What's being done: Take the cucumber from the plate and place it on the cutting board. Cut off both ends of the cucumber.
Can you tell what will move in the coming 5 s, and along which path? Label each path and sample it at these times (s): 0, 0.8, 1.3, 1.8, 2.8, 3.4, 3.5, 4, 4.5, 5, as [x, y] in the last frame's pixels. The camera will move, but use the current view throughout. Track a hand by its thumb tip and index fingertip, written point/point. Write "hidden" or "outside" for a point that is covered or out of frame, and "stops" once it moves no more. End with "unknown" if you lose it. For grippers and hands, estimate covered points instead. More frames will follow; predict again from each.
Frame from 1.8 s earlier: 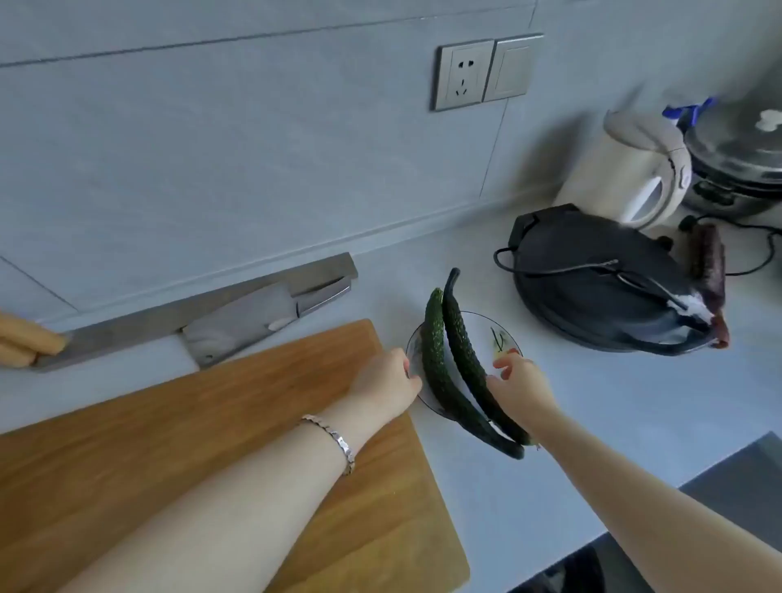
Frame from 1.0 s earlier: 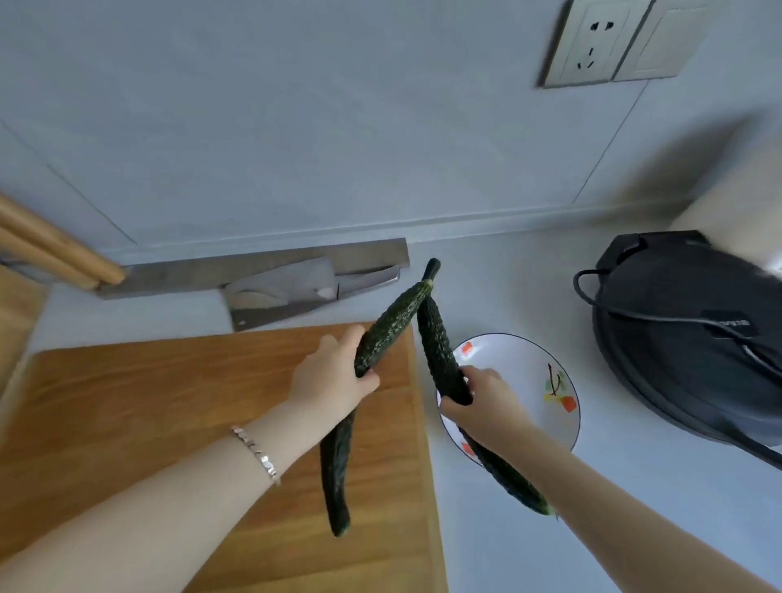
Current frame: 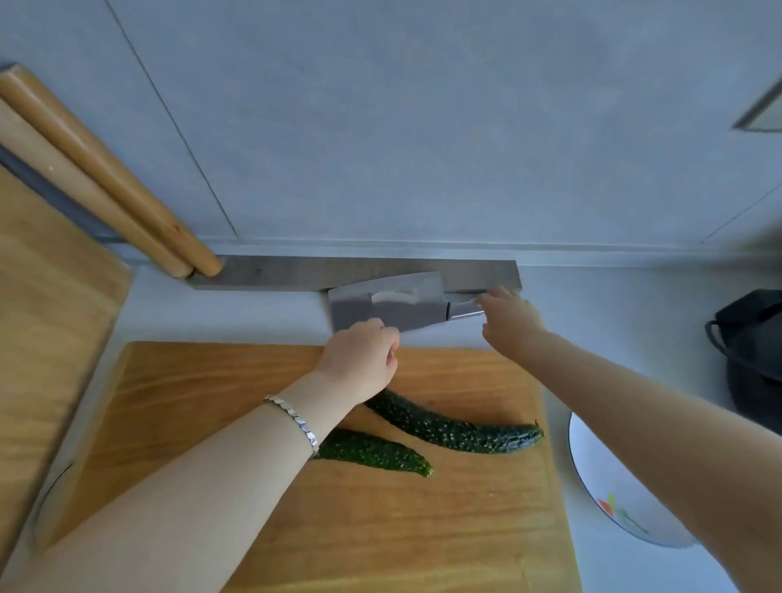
dark green cucumber: [437, 428] [426, 420] [392, 539] [311, 463] [396, 517] [396, 542] [375, 581] [360, 530] [357, 538] [354, 536]
steel cleaver: [403, 302] [493, 320] [591, 406] [551, 447] [533, 485] [526, 475] [525, 479] [514, 485] [508, 500] [480, 502]
left hand: [394, 341]/[400, 334] [463, 441]/[463, 402] [459, 542]/[451, 481] [358, 474]/[366, 426] [443, 528]/[460, 475] [424, 514]/[405, 479] [391, 498]/[355, 473] [353, 539]/[353, 540] [413, 515]/[413, 475] [415, 507]/[415, 466]
right hand: [492, 316]/[479, 302] [552, 376]/[551, 383] [628, 490]/[639, 498] [589, 540]/[598, 547] [568, 509]/[590, 580] [556, 499]/[567, 568] [559, 503]/[570, 572] [553, 510]/[568, 580] [544, 531]/outside [512, 531]/outside

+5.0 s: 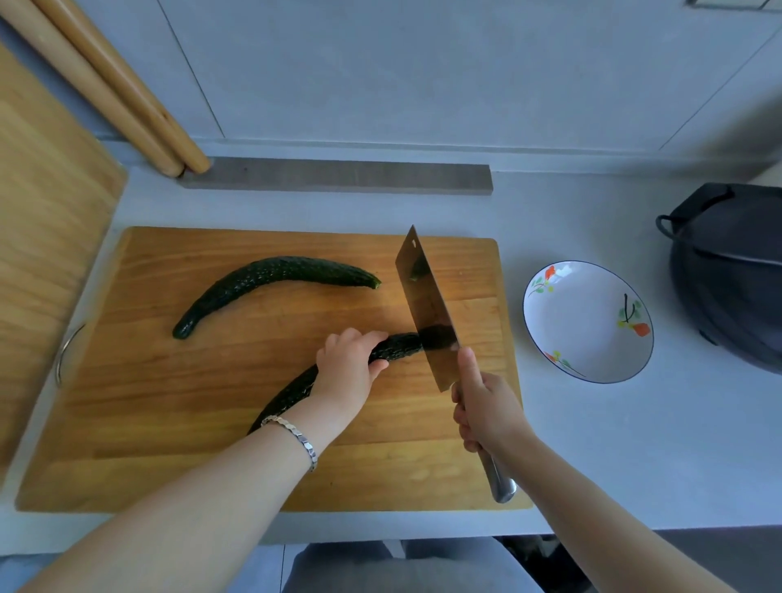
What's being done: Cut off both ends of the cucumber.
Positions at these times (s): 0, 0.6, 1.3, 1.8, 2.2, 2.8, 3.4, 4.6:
dark green cucumber: [332, 369] [338, 364] [335, 370] [335, 370] [333, 390] [339, 398] [340, 398] [322, 404]
curved green cucumber: [265, 270] [265, 270] [265, 270] [265, 270] [265, 270] [265, 270] [265, 270] [211, 273]
steel cleaver: [433, 318] [417, 287] [467, 311] [435, 305] [456, 316] [430, 340] [425, 335] [430, 281]
left hand: [384, 349]/[386, 321] [385, 353]/[388, 326] [466, 288]/[461, 298] [379, 334]/[376, 306] [371, 375]/[379, 335] [387, 375]/[396, 340] [390, 376]/[399, 341] [227, 270]/[252, 247]
right hand: [459, 343]/[457, 401] [437, 322]/[433, 374] [474, 330]/[518, 331] [473, 336]/[505, 367] [488, 343]/[493, 398] [464, 369]/[465, 429] [452, 365]/[454, 423] [459, 307]/[461, 360]

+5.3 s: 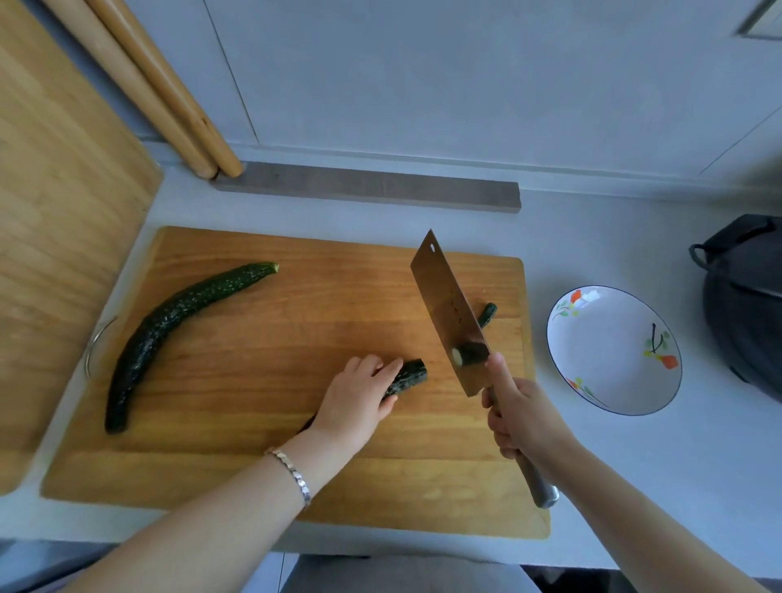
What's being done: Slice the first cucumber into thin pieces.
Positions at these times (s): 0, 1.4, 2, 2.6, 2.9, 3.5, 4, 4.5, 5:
dark green cucumber: [349, 403] [336, 379] [330, 384] [328, 385] stops
steel cleaver: [455, 322] [401, 315] [406, 309] [391, 312] [406, 309] [398, 314] [390, 306] [397, 316] [393, 316]
left hand: [388, 406]/[395, 367] [378, 379]/[385, 350] [372, 381]/[375, 350] stops
right hand: [486, 350]/[487, 406] [427, 336]/[436, 386] [436, 340]/[444, 391] [414, 338]/[425, 385] [433, 338]/[438, 387] [426, 348]/[433, 399] [414, 340]/[422, 387] [427, 349]/[438, 397] [418, 348]/[426, 396]

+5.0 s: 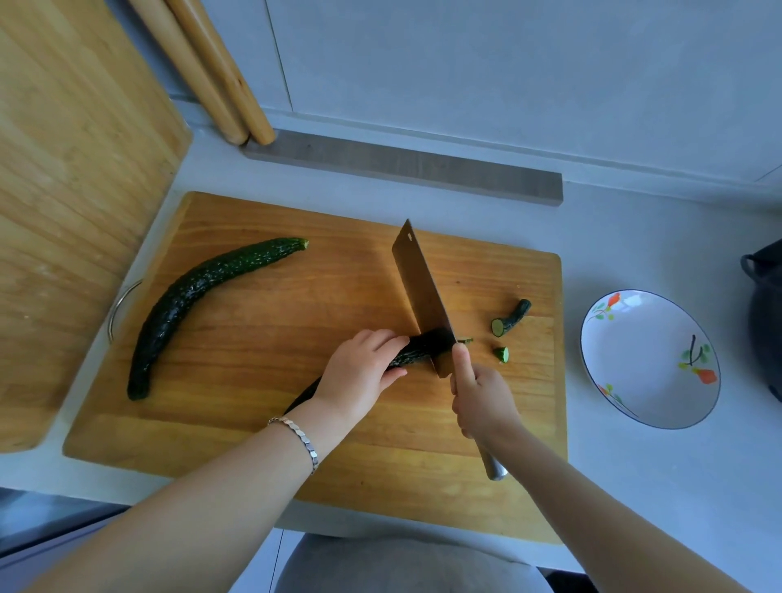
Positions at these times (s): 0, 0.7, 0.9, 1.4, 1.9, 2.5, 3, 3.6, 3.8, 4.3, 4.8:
dark green cucumber: [349, 372] [346, 372] [347, 374] [346, 372] [346, 375] [343, 376] [342, 377] [344, 388] stops
steel cleaver: [428, 304] [425, 308] [417, 310] [430, 307] [412, 311] [422, 309] [408, 306] [409, 336] [413, 336] [452, 366] [438, 378]
left hand: [401, 374]/[402, 341] [397, 370]/[395, 346] [397, 372]/[396, 346] [397, 372]/[394, 347] [397, 374]/[395, 349] [391, 375]/[388, 348] [390, 377]/[389, 350] [438, 357]/[462, 330] [443, 356]/[458, 339] [475, 346]/[479, 319] [458, 353]/[451, 331]
right hand: [452, 340]/[456, 390] [456, 346]/[463, 396] [441, 345]/[452, 391] [465, 342]/[473, 398] [438, 343]/[450, 393] [458, 346]/[463, 402] [435, 340]/[441, 391] [443, 367]/[477, 407] [450, 370]/[479, 400] [464, 387]/[502, 390] [459, 399]/[508, 403]

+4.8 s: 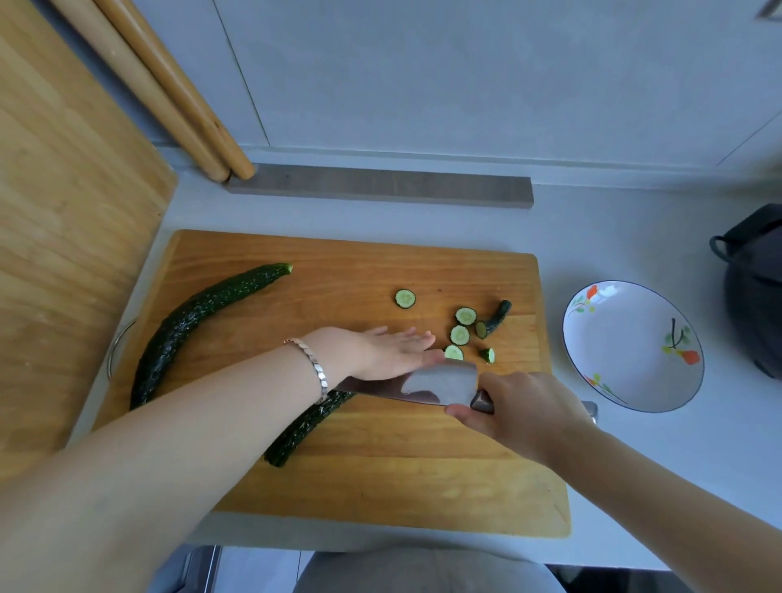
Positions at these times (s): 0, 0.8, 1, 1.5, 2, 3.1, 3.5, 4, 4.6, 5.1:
dark green cucumber: [328, 405] [328, 405] [328, 405] [328, 405] [291, 404] [318, 389] stops
steel cleaver: [422, 383] [435, 371] [429, 375] [443, 324] [382, 335] [385, 319] [377, 320] [387, 316] stops
left hand: [439, 358]/[435, 337] [417, 333]/[416, 291] [422, 336]/[416, 294] [364, 323]/[370, 308] [326, 414]/[326, 374] [375, 373]/[362, 351] [376, 375]/[366, 351] [376, 374]/[363, 352] [377, 375]/[365, 351] [376, 375]/[359, 356]
right hand: [443, 401]/[491, 401] [471, 400]/[527, 409] [463, 405]/[520, 411] [475, 352]/[488, 410] [417, 352]/[439, 405] [418, 343]/[435, 395] [404, 348]/[419, 395] [422, 343]/[436, 396] [410, 343]/[422, 390] [421, 343]/[434, 395]

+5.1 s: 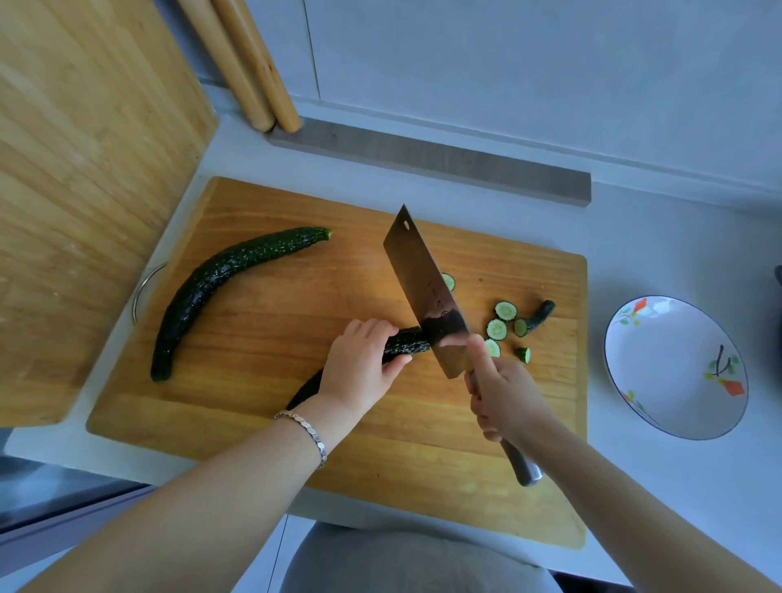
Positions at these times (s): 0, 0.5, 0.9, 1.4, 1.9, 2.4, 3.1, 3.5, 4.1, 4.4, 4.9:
right hand: [467, 334]/[474, 390] [453, 338]/[461, 388] [469, 342]/[476, 399] [444, 339]/[449, 390] [472, 337]/[481, 394] [461, 336]/[471, 391] [467, 340]/[475, 395] [452, 337]/[457, 388] [455, 340]/[464, 391] [448, 339]/[454, 392] [461, 343]/[471, 399]

